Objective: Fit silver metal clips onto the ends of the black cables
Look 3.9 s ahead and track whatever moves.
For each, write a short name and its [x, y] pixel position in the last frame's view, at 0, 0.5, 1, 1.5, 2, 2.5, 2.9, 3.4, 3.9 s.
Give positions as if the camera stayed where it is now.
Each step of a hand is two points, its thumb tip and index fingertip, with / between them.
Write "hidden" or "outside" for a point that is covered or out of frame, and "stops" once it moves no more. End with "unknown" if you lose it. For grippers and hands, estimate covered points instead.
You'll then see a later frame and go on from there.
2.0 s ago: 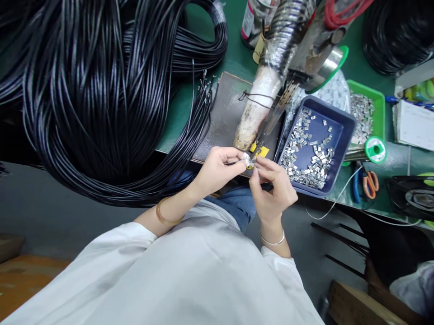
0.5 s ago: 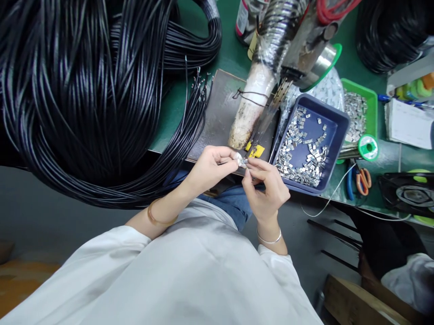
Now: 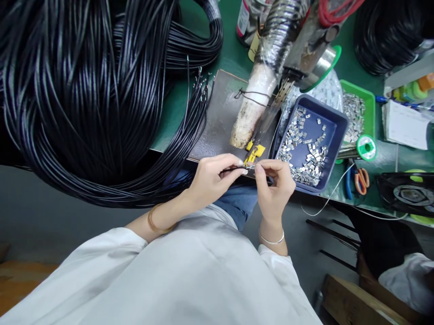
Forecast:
black cable with silver connector: [233, 168] [230, 165] [228, 162] [230, 173] [225, 174] [227, 170] [232, 164] [229, 162] [234, 188]
thin metal pick tool: [261, 170] [254, 169] [254, 165] [261, 170] [252, 176] [273, 179] [258, 167] [254, 165] [298, 188]
left hand: [245, 171]/[243, 173] [245, 166]/[246, 170] [244, 162]/[246, 164] [245, 173]/[245, 169] [239, 174]/[243, 180] [238, 170]/[243, 171] [245, 164]/[247, 166] [245, 164]/[245, 165] [242, 192]/[243, 194]
right hand: [256, 167]/[257, 168] [249, 171]/[248, 171] [247, 168]/[248, 166] [256, 169]/[257, 170] [246, 177]/[247, 176] [281, 177]/[289, 169] [250, 169]/[249, 169] [248, 169]/[247, 168] [293, 181]/[293, 180]

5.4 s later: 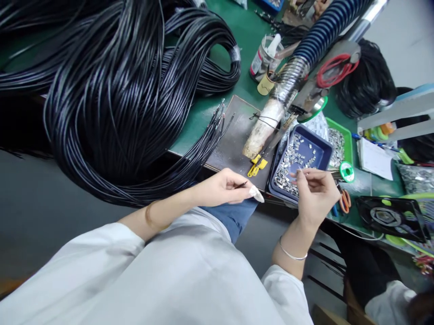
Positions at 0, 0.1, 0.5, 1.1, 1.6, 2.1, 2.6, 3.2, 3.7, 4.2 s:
black cable with silver connector: [241, 185] [244, 174] [242, 180] [240, 178] [240, 180] [244, 181] [244, 183] [243, 179] [241, 188] [243, 181]
thin metal pick tool: [298, 174] [293, 178] [280, 178] [262, 178] [261, 177] [260, 179] stops
left hand: [257, 196]/[253, 202] [257, 185]/[252, 188] [245, 180]/[245, 182] [255, 181]/[254, 181] [253, 180]/[255, 180] [262, 183]/[252, 190] [260, 186]/[243, 196] [260, 184]/[250, 183] [256, 187]/[253, 190] [260, 189]/[251, 188]
right hand: [298, 173]/[302, 179] [291, 176]/[296, 182] [281, 182]/[282, 183] [260, 180]/[259, 178] [260, 181]/[258, 179] [259, 180]/[258, 179] [257, 184]/[256, 183] [260, 183]/[260, 180] [262, 183]/[260, 186] [257, 185]/[258, 183]

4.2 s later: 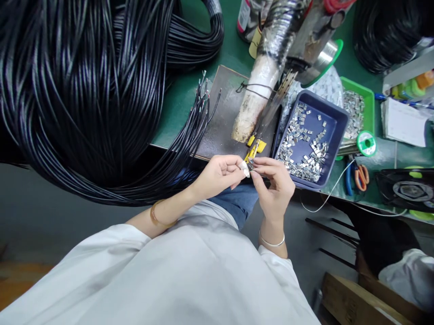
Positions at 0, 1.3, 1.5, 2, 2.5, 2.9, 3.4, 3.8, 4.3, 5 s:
black cable with silver connector: [235, 170] [230, 169] [231, 168] [230, 162] [231, 159] [232, 163] [231, 158] [232, 156] stops
thin metal pick tool: [257, 167] [256, 169] [264, 169] [258, 165] [255, 163] [262, 159] [259, 163] [258, 160] stops
left hand: [255, 178]/[244, 177] [249, 175]/[249, 174] [250, 174]/[249, 172] [249, 165]/[248, 164] [247, 162]/[248, 163] [247, 166]/[244, 169] [248, 162]/[248, 163] [250, 159]/[250, 158] [248, 158]/[250, 159] [247, 156]/[249, 158]
right hand: [252, 173]/[252, 171] [256, 171]/[254, 169] [262, 172]/[263, 170] [256, 170]/[258, 169] [251, 167]/[251, 165] [259, 165]/[260, 166] [257, 168]/[258, 168] [255, 166]/[255, 164] [252, 165]/[254, 165] [251, 164]/[252, 165]

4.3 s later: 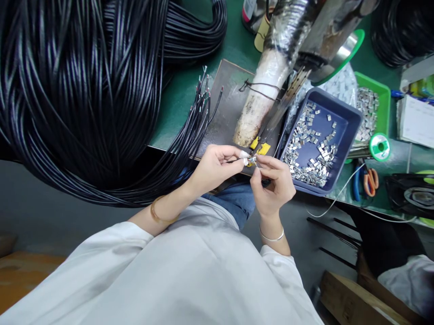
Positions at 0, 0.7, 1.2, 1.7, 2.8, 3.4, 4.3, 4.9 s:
black cable with silver connector: [233, 160] [233, 160] [233, 160] [231, 162] [233, 164] [233, 164] [228, 170] [233, 175]
left hand: [250, 164]/[253, 165] [249, 162]/[252, 164] [249, 163]/[252, 163] [249, 165]/[252, 166] [249, 167]/[251, 164] [241, 166]/[252, 159] [242, 175]/[251, 177] [244, 174]/[250, 175]
right hand: [255, 170]/[256, 171] [254, 169]/[255, 171] [254, 169]/[255, 171] [253, 169]/[253, 166] [254, 167]/[255, 168] [252, 169]/[254, 170] [249, 177]/[249, 173] [250, 170]/[250, 174]

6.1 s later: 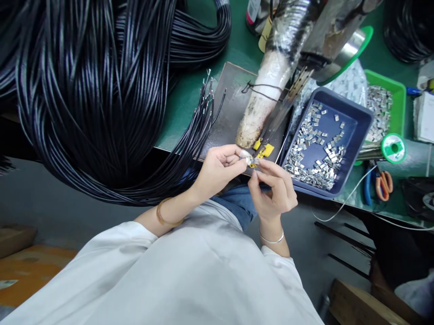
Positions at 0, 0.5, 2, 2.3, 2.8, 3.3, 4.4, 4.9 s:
black cable with silver connector: [235, 161] [234, 196] hidden hidden hidden hidden hidden hidden
black cable with silver connector: hidden hidden [239, 171] [238, 174] [237, 175] [238, 182] [237, 179] [233, 173]
thin metal pick tool: [259, 170] [326, 180] [279, 173] [262, 171] [262, 173] [263, 175] [270, 166] [265, 179]
left hand: [253, 162]/[248, 165] [240, 200]/[244, 204] [250, 173]/[251, 177] [255, 178]/[252, 181] [251, 178]/[254, 178] [256, 182]/[248, 191] [257, 181]/[250, 182] [251, 178]/[245, 180]
right hand: [252, 173]/[254, 174] [342, 201]/[378, 197] [280, 177]/[282, 180] [258, 173]/[256, 171] [258, 176]/[256, 174] [258, 180]/[258, 181] [269, 174]/[267, 177] [269, 180]/[268, 182]

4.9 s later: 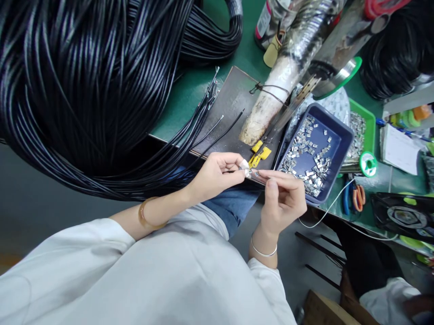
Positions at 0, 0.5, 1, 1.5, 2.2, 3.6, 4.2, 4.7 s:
black cable with silver connector: [233, 170] [233, 170] [233, 170] [234, 167] [237, 157] stops
thin metal pick tool: [264, 178] [258, 172] [263, 173] [262, 173] [260, 163] stops
left hand: [252, 176]/[244, 178] [251, 177]/[246, 182] [251, 176]/[246, 174] [250, 172]/[249, 175] [255, 161]/[253, 161] [251, 161]/[250, 167] stops
right hand: [269, 179]/[268, 180] [255, 179]/[253, 175] [263, 177]/[267, 176] [260, 176]/[265, 177] [255, 168]/[256, 166] [255, 171]/[257, 169] stops

